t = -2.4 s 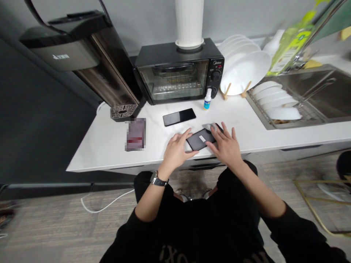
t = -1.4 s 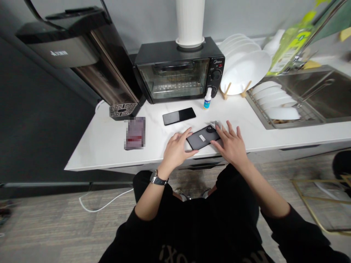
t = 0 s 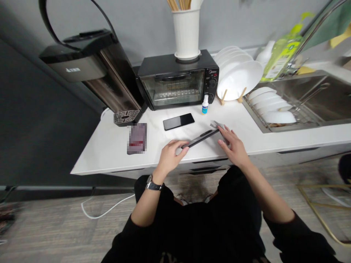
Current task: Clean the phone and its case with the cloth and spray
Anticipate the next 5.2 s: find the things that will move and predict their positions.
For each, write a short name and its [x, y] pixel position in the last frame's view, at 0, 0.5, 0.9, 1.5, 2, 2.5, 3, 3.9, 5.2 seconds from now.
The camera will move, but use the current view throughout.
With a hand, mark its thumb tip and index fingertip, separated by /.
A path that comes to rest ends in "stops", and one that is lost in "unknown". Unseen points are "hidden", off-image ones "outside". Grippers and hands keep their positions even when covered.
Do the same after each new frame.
dark smartphone with white label: [179, 121] [179, 121] [179, 121] [189, 141] stops
small gray cleaning cloth: [217, 126] [210, 127] [212, 128] [214, 126] [203, 130] [179, 151] [191, 141] [189, 154] [191, 143]
left hand: [187, 147]/[189, 144] [179, 134]/[178, 129] [175, 129]/[173, 120] [182, 139]/[180, 142] [184, 157]/[180, 140] [183, 157]/[180, 143] [186, 157]/[181, 142] stops
right hand: [217, 141]/[217, 125] [210, 134]/[209, 125] [211, 133]/[208, 127] [208, 134]/[211, 120] [206, 138]/[200, 129] [179, 165]/[173, 151] [181, 155]/[184, 136] [185, 167]/[182, 148] [184, 157]/[185, 137]

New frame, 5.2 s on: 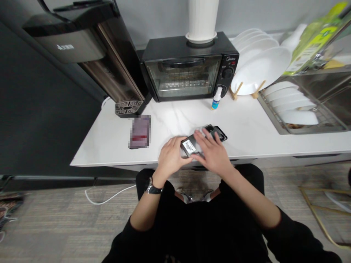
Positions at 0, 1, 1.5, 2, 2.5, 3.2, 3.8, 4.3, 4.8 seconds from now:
small gray cleaning cloth: [199, 142] [205, 135] [210, 136] [210, 137] [211, 137] [185, 147] [201, 147] stops
right hand: [191, 156]/[193, 135] [193, 154]/[199, 130] [196, 151]/[203, 127] [197, 150]/[205, 126] [198, 149]/[207, 125] [177, 181]/[180, 145] [189, 164]/[193, 135] stops

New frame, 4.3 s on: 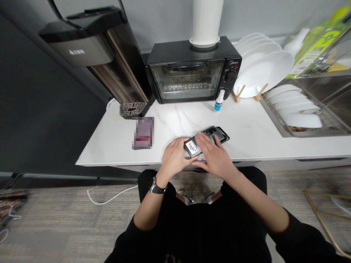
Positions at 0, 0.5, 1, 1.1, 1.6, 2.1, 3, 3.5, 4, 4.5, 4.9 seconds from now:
small gray cleaning cloth: [202, 149] [204, 150] [200, 151] [212, 146] [205, 145] [211, 138] [214, 147] [214, 147] [212, 136] [211, 137] [211, 143]
right hand: [192, 163]/[195, 137] [193, 162]/[197, 136] [192, 173]/[194, 143] [202, 158]/[208, 132] [197, 159]/[199, 134] [199, 150]/[204, 127] [204, 159]/[210, 132] [204, 156]/[213, 130] [202, 142]/[209, 124] [200, 145]/[206, 125] [201, 154]/[205, 130]

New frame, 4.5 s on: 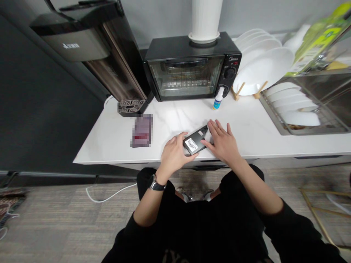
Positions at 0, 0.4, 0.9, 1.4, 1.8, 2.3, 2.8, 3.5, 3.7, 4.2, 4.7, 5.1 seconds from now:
dark smartphone with white label: [199, 139] [199, 139] [200, 139] [199, 138] [199, 138] [199, 139] [199, 138] [200, 138] [199, 139] [200, 138] [204, 136] [205, 133]
small gray cleaning cloth: [210, 135] [210, 141] [213, 143] [215, 141] [201, 144] [210, 132] [210, 135] [191, 153] [206, 143] [212, 134] [222, 130] [231, 120]
left hand: [196, 154]/[187, 133] [196, 154]/[187, 134] [196, 154]/[188, 134] [196, 154]/[188, 134] [194, 153]/[188, 134] [196, 154]/[188, 134] [196, 154]/[188, 133] [192, 151]/[188, 134] [196, 154]/[190, 135] [196, 154]/[191, 135] [192, 147]/[192, 132] [196, 144]/[191, 152]
right hand: [199, 142]/[205, 123] [200, 152]/[204, 128] [204, 150]/[210, 127] [205, 149]/[211, 127] [193, 155]/[195, 132] [199, 146]/[204, 124] [201, 146]/[205, 124] [185, 175]/[186, 143] [196, 154]/[202, 130] [202, 145]/[206, 128] [220, 131]/[218, 124] [239, 121]/[230, 116]

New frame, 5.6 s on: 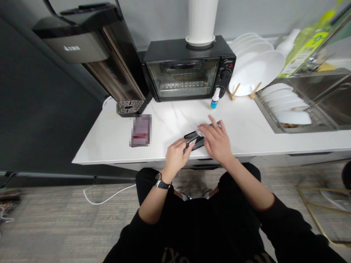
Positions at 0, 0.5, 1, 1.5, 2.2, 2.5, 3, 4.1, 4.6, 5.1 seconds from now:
small gray cleaning cloth: [201, 133] [189, 140] [184, 143] [183, 144] [193, 142] [204, 136] [211, 128] [213, 129] [202, 136] [189, 146]
right hand: [206, 138]/[196, 127] [194, 148]/[184, 136] [193, 152]/[181, 139] [191, 153]/[177, 141] [200, 145]/[191, 131] [207, 141]/[202, 124] [214, 134]/[212, 117] [216, 136]/[209, 122] [206, 142]/[199, 127] [185, 152]/[185, 138]

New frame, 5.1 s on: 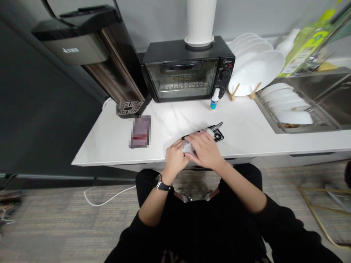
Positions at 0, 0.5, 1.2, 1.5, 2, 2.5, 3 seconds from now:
dark smartphone with white label: [203, 136] [204, 135] [204, 136] [204, 138] [206, 137] [204, 136] [194, 134]
small gray cleaning cloth: [189, 147] [187, 150] [202, 136] [186, 145] [192, 142] [200, 136] [203, 131]
left hand: [189, 148]/[189, 149] [188, 147]/[190, 148] [192, 147]/[193, 145] [190, 146]/[190, 151] [190, 147]/[192, 147] [193, 145]/[194, 143] [196, 135]/[194, 137]
right hand: [185, 154]/[184, 140] [185, 144]/[184, 143] [203, 129]/[203, 136] [189, 140]/[190, 143] [193, 139]/[192, 142] [204, 128]/[202, 135] [211, 123]/[200, 128]

